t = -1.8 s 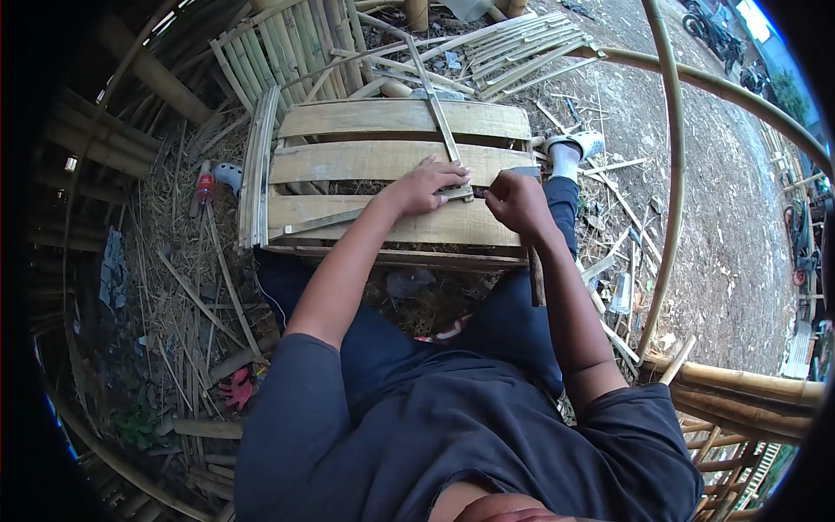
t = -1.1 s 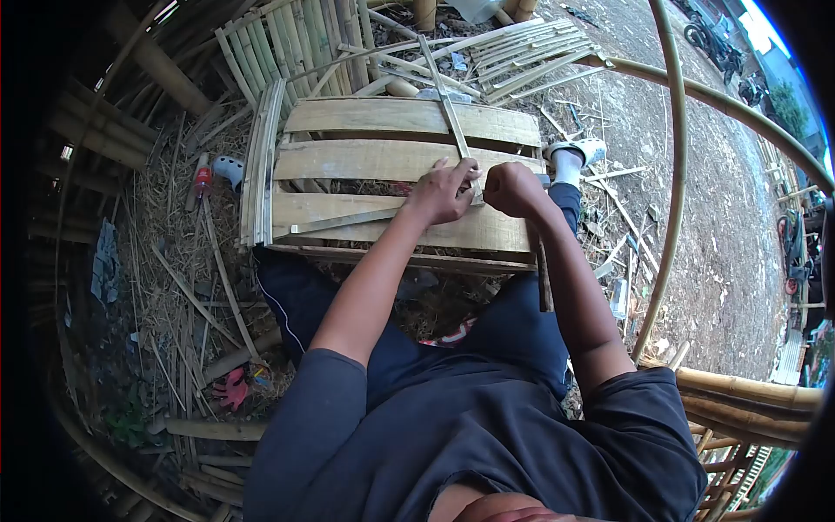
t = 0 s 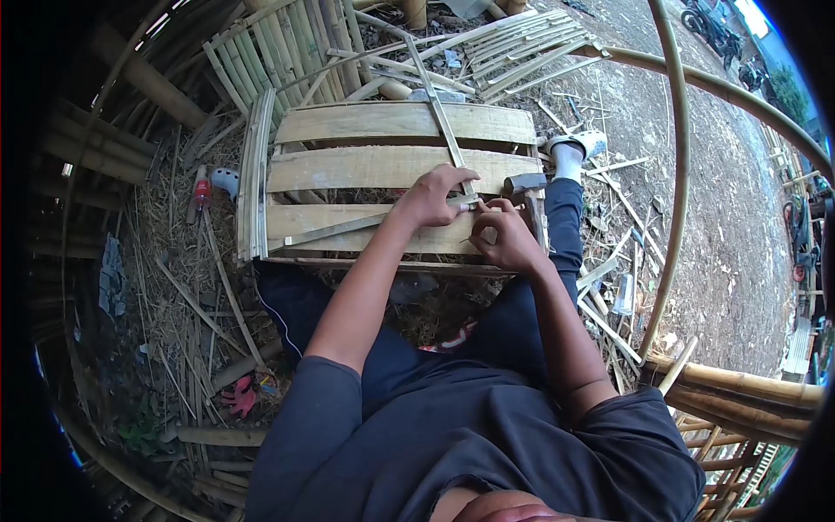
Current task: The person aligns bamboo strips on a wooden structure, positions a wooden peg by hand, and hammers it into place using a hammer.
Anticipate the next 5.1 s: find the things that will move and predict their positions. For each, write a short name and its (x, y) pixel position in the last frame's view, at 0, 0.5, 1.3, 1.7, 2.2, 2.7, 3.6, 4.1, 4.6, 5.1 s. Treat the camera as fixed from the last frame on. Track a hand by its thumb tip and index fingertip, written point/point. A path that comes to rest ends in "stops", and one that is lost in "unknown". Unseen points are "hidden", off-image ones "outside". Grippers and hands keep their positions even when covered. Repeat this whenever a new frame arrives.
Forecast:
hammer with wooden handle: (535, 215) (535, 215) (535, 215) (535, 215) (535, 215) (538, 244) (520, 214) (503, 216) stops
left hand: (462, 206)/(476, 176) (465, 206)/(478, 180) (461, 200)/(469, 180) (461, 199)/(469, 179) (464, 201)/(467, 187) (468, 198)/(465, 190) (470, 202)/(469, 194) (468, 202)/(467, 193) (467, 202)/(469, 191) (469, 199)/(474, 185)
right hand: (476, 241)/(478, 235) (476, 246)/(478, 235) (481, 190)/(487, 194) (477, 192)/(480, 192) (464, 186)/(479, 192) (500, 186)/(523, 192) (506, 232)/(518, 259) (496, 234)/(514, 255) stops

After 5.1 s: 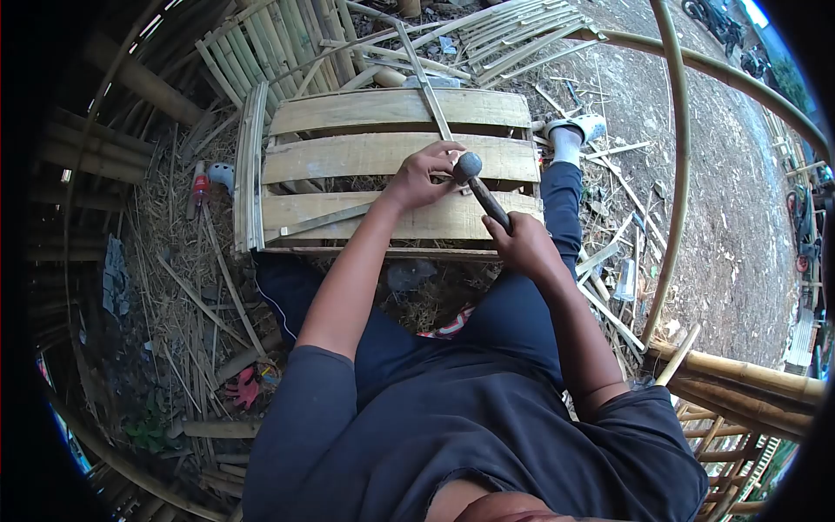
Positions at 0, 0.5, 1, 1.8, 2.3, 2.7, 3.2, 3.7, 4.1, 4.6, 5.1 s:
hammer with wooden handle: (487, 200) (491, 197) (486, 192) (486, 192) (496, 179) (489, 185) (516, 187) (508, 195) (491, 201) (494, 196) (486, 199)
left hand: (462, 183)/(466, 169) (461, 185)/(464, 177) (460, 184)/(459, 175) (460, 187)/(462, 176) (461, 188)/(462, 178) (461, 189)/(461, 181) (458, 188)/(463, 178) (464, 185)/(465, 178) (461, 189)/(462, 182) (462, 191)/(457, 186) (460, 190)/(466, 163)
right hand: (485, 221)/(505, 240) (490, 217)/(512, 236) (486, 215)/(509, 235) (486, 217)/(510, 239) (494, 202)/(515, 231) (485, 207)/(508, 229) (511, 206)/(526, 235) (506, 214)/(524, 242) (490, 222)/(514, 244) (491, 216)/(515, 238) (484, 222)/(511, 240)

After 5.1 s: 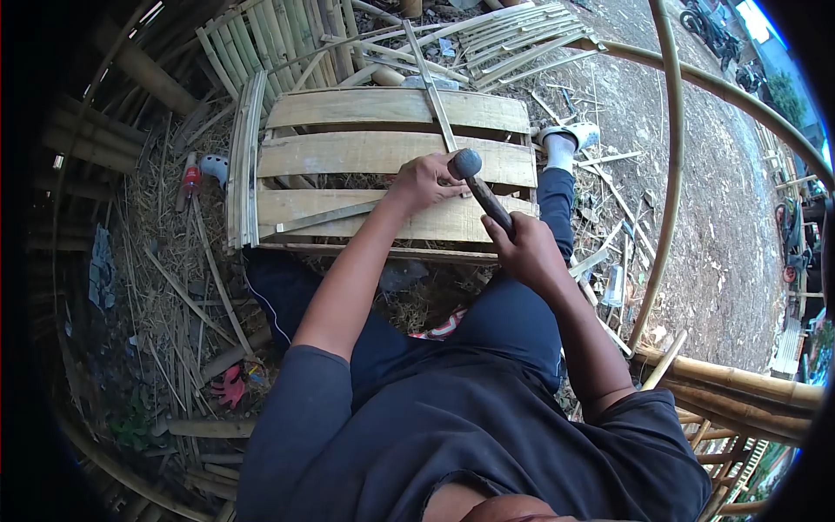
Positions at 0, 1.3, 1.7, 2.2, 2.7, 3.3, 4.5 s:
hammer with wooden handle: (487, 201) (490, 204) (510, 202) (503, 198) (489, 203) (507, 193) (499, 205)
left hand: (458, 192)/(466, 165) (459, 196)/(463, 181) (460, 191)/(462, 180) (461, 191)/(465, 178) (461, 190)/(463, 181) (463, 191)/(460, 184) (454, 189)/(465, 170)
right hand: (484, 224)/(509, 243) (488, 221)/(511, 243) (507, 219)/(525, 246) (498, 215)/(517, 240) (484, 219)/(503, 242) (496, 213)/(513, 240) (495, 223)/(513, 251)

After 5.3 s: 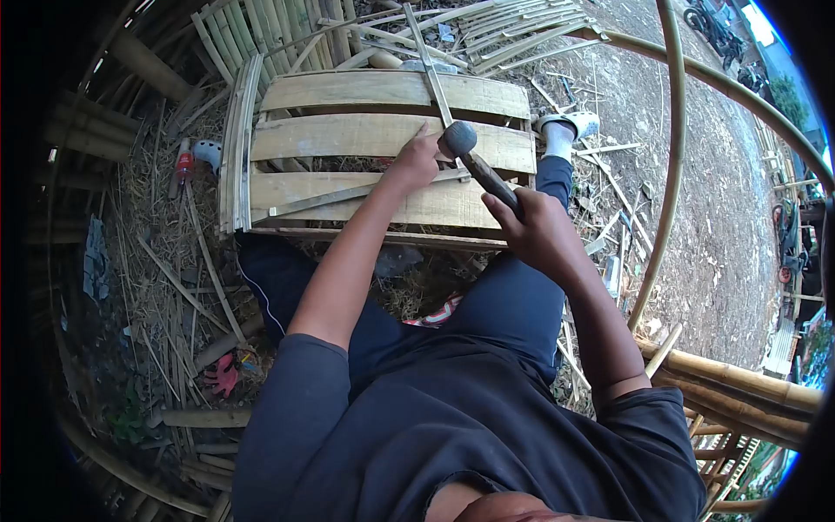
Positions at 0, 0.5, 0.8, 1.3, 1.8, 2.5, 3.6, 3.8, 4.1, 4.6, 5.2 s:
hammer with wooden handle: (487, 176) (478, 177) (491, 160) (470, 161) (488, 179) (475, 143) (514, 182) (517, 197) stops
left hand: (437, 151)/(456, 137) (429, 134)/(452, 127) (420, 136)/(443, 125) (411, 129)/(433, 117) (406, 128)/(427, 115) (402, 124)/(423, 114) (424, 154)/(461, 133) stops
right hand: (485, 200)/(516, 221) (479, 201)/(514, 220) (487, 182)/(521, 208) (475, 188)/(513, 202) (486, 196)/(522, 207) (472, 172)/(517, 187) (512, 187)/(530, 178) (463, 182)/(469, 170) (446, 180)/(458, 182) (467, 173)/(477, 177) (463, 161)/(472, 165)

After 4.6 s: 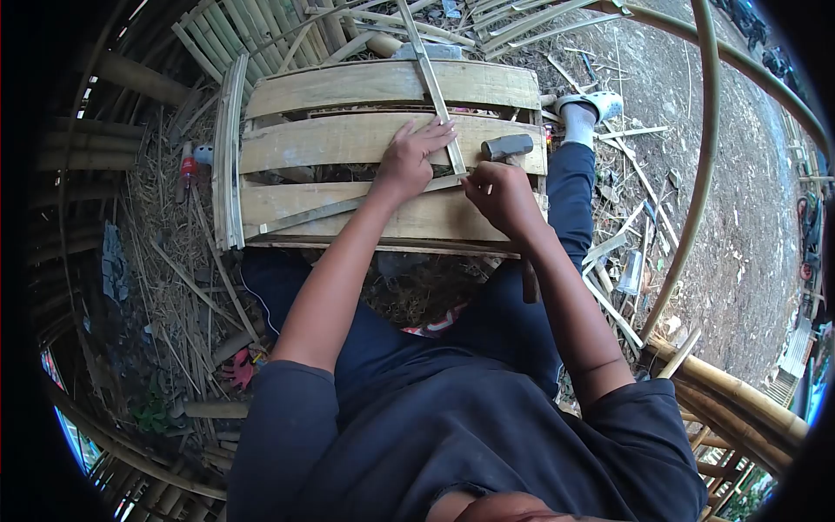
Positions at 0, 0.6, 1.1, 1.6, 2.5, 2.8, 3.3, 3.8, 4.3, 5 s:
left hand: (415, 159)/(456, 132) (415, 157)/(456, 132) (420, 153)/(456, 133) (419, 155)/(455, 131) (451, 157)/(445, 145) (444, 149)/(443, 147) (445, 154)/(451, 153) (435, 149)/(449, 148) (435, 152)/(447, 147) (452, 179)/(447, 169)
right hand: (462, 181)/(474, 184) (458, 166)/(470, 168) (510, 225)/(540, 229) (504, 120)/(523, 122) (451, 123)/(459, 139) (448, 135)/(454, 133) (447, 152)/(450, 152) (463, 155)/(468, 154) (470, 170)/(480, 173) (459, 173)/(466, 178)

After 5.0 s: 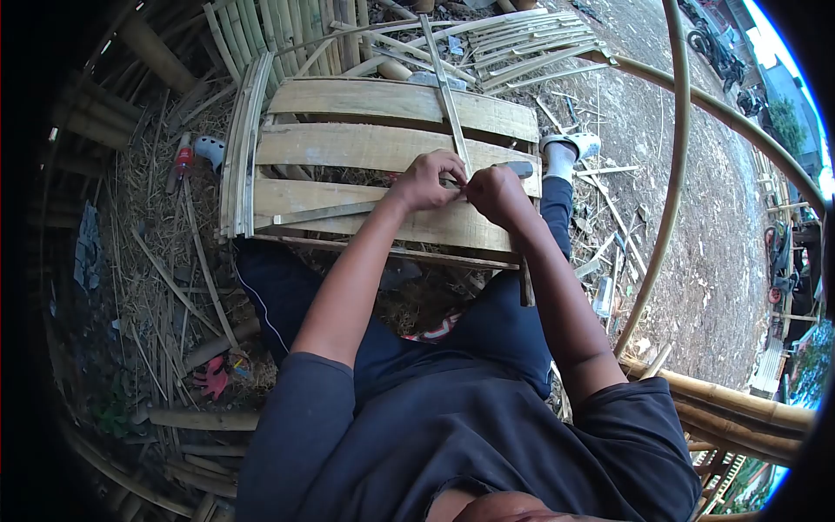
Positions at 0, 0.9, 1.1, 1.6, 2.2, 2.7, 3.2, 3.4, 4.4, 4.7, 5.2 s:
hammer with wooden handle: (519, 241) (523, 213) (532, 205) (509, 177) (503, 176) (517, 201) (514, 218) (524, 213) (509, 220) (538, 208) (519, 214)
right hand: (472, 188)/(476, 194) (511, 243)/(533, 239) (523, 230)/(541, 234) (470, 185)/(487, 206) (468, 188)/(482, 205) (506, 215)/(517, 249) (502, 230)/(513, 264) (508, 227)/(521, 264) (497, 233)/(513, 264) (513, 226)/(529, 264) (502, 233)/(519, 265)

